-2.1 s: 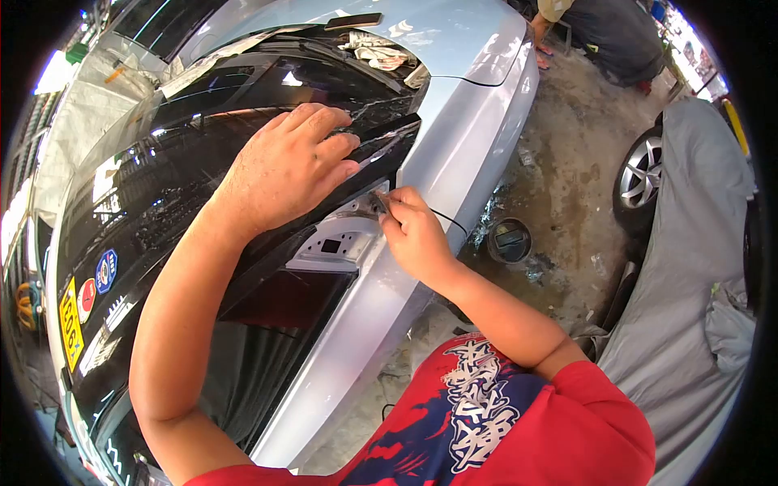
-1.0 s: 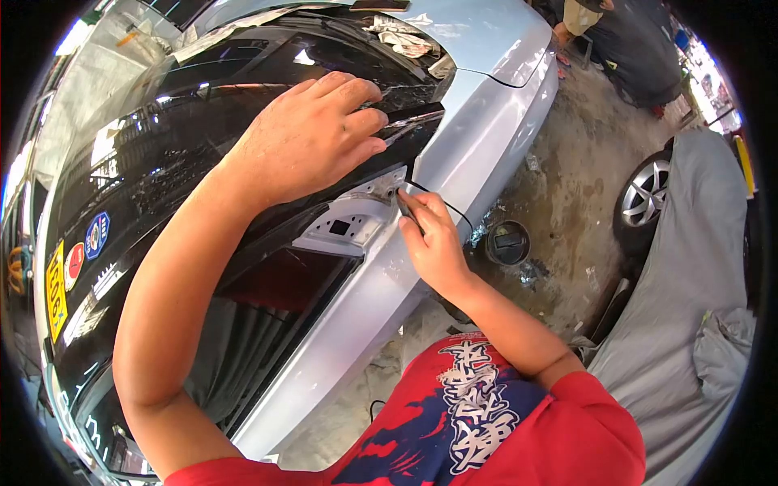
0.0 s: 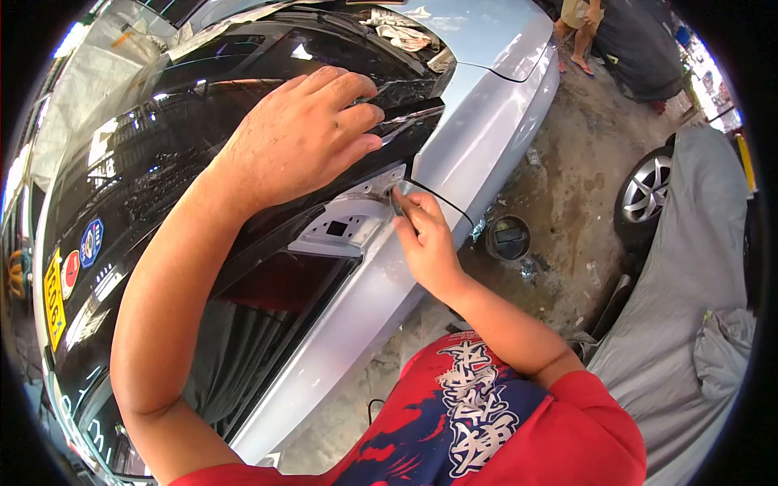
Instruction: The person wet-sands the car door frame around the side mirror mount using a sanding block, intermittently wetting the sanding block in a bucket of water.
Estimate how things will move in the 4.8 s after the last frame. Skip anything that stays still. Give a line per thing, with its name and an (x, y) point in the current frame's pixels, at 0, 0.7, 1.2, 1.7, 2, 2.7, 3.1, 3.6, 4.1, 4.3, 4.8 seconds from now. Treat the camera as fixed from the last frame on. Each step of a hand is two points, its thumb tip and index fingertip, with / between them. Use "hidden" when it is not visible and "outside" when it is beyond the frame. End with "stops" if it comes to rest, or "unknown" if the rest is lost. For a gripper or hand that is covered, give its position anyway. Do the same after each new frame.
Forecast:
dark folded sandpaper block: (399, 204) (396, 219) (400, 214) (404, 213) (399, 219) (442, 143) (430, 100) (416, 72) (395, 113) (385, 128) (395, 84)
left hand: (364, 142)/(369, 115) (362, 142)/(369, 117) (363, 142)/(371, 115) (363, 143)/(373, 116) (366, 144)/(376, 117) (395, 150)/(390, 104) (407, 127)/(402, 81) (402, 105)/(383, 77) (372, 103)/(348, 115) (371, 110)/(342, 123) (367, 106)/(356, 94)
right hand: (396, 221)/(393, 192) (396, 230)/(392, 204) (394, 224)/(395, 195) (397, 223)/(399, 193) (391, 228)/(392, 200) (441, 126)/(437, 120) (456, 90)/(459, 58) (429, 93)/(445, 58) (392, 119)/(397, 80) (400, 108)/(396, 95) (402, 81)/(410, 76)

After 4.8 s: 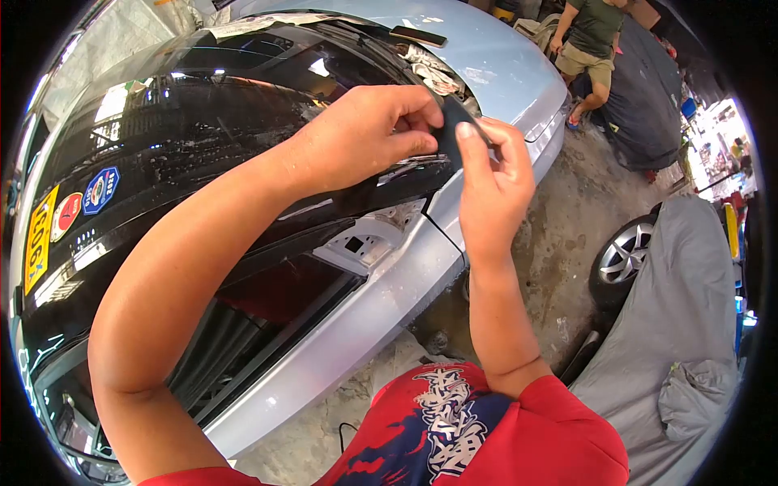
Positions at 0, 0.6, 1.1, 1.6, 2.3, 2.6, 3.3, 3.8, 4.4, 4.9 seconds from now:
dark folded sandpaper block: (456, 129) (440, 152) (430, 170) (437, 227) (419, 245) (419, 240) (416, 241) (432, 229) (426, 227) (429, 222)
left hand: (430, 140)/(421, 128) (420, 168)/(409, 155) (419, 157)/(412, 151) (410, 139)/(427, 121) (413, 197)/(449, 187) (420, 195)/(454, 184) (419, 193)/(449, 180) stops
right hand: (462, 128)/(467, 126) (433, 154)/(440, 141) (427, 164)/(429, 151) (432, 210)/(434, 205) (414, 241)/(420, 238) (415, 237)/(421, 236) (411, 238)/(415, 234) (424, 225)/(426, 221) stops

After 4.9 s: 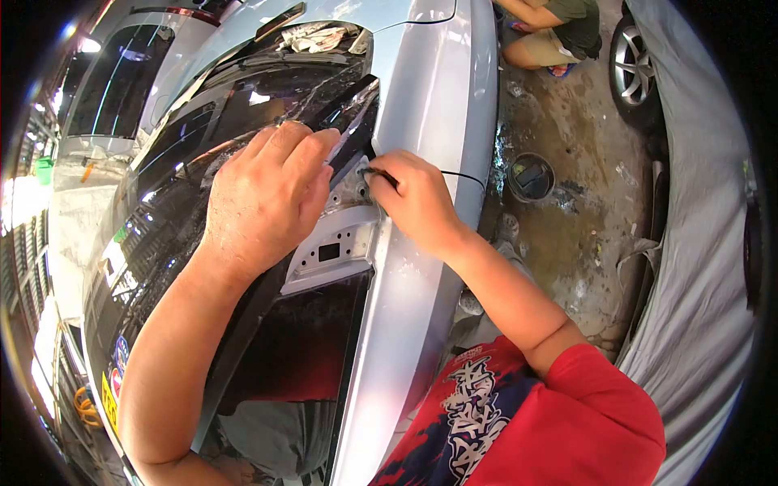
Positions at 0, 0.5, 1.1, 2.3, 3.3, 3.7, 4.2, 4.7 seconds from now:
dark folded sandpaper block: (381, 177) (381, 181) (372, 189) (371, 169) (372, 157) (361, 166) (427, 201) hidden
left hand: (319, 171)/(331, 135) (321, 171)/(333, 136) (320, 170)/(333, 137) (320, 171)/(331, 138) (320, 172)/(330, 138) (318, 174)/(333, 140) (342, 213)/(333, 184) (351, 225)/(331, 188)
right hand: (375, 178)/(374, 171) (372, 184)/(371, 176) (367, 186)/(367, 181) (367, 173)/(372, 171) (365, 159)/(369, 160) (361, 163)/(364, 162) (420, 182)/(426, 181) (550, 256)/(555, 250)

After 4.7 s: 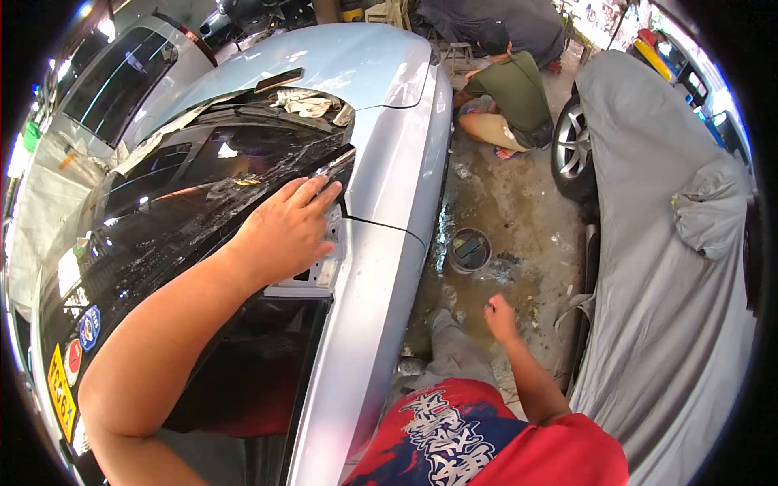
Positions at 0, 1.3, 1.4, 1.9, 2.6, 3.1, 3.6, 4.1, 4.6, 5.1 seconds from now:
left hand: (328, 250)/(316, 220) (325, 252)/(314, 223) (326, 251)/(315, 223) (324, 251)/(315, 221) (410, 319)/(415, 285) unknown

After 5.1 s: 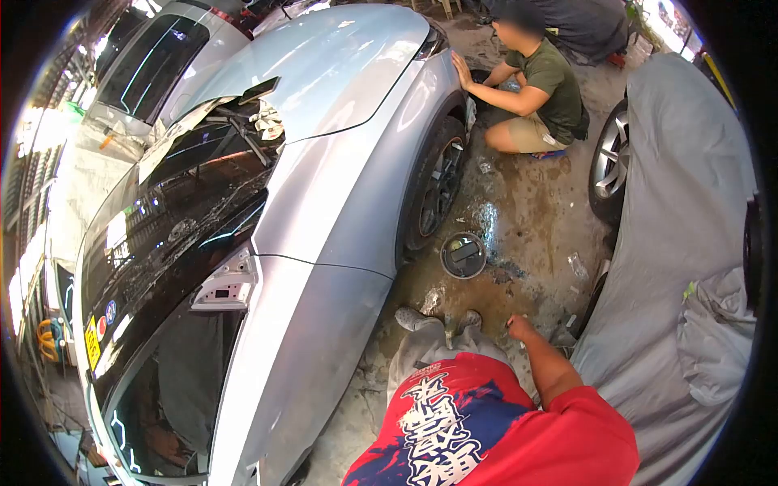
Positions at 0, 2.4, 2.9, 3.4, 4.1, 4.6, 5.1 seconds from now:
dark folded sandpaper block: hidden (469, 270) (509, 278) (333, 276) (216, 295) (216, 292) (227, 288)
right hand: (507, 330)/(507, 324) (471, 273)/(473, 269) (512, 272)/(511, 269) (323, 271)/(324, 267) (202, 283)/(209, 282) (203, 281)/(209, 279) (215, 281)/(219, 275)

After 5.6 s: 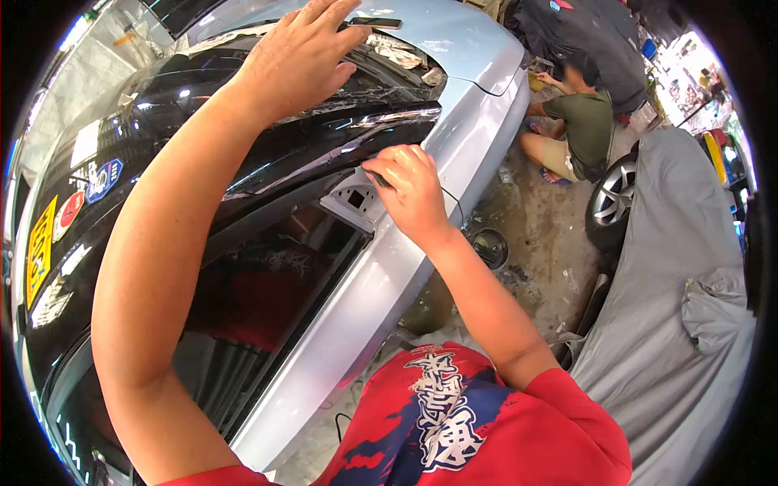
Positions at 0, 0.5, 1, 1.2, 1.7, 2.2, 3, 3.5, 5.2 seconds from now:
dark folded sandpaper block: (381, 179) (382, 176) (386, 179) (402, 187) (370, 180) (401, 184) hidden hidden (404, 199)
left hand: (346, 64)/(360, 24) (349, 66)/(364, 27) (349, 69)/(363, 30) (349, 70)/(365, 30) (350, 75)/(365, 39) (348, 72)/(371, 38) stops
right hand: (378, 185)/(367, 167) (382, 181)/(370, 167) (383, 182)/(383, 172) (394, 188)/(393, 176) (376, 192)/(374, 169) (389, 204)/(392, 175) (380, 200)/(379, 175) (390, 203)/(389, 172) (401, 211)/(402, 195)

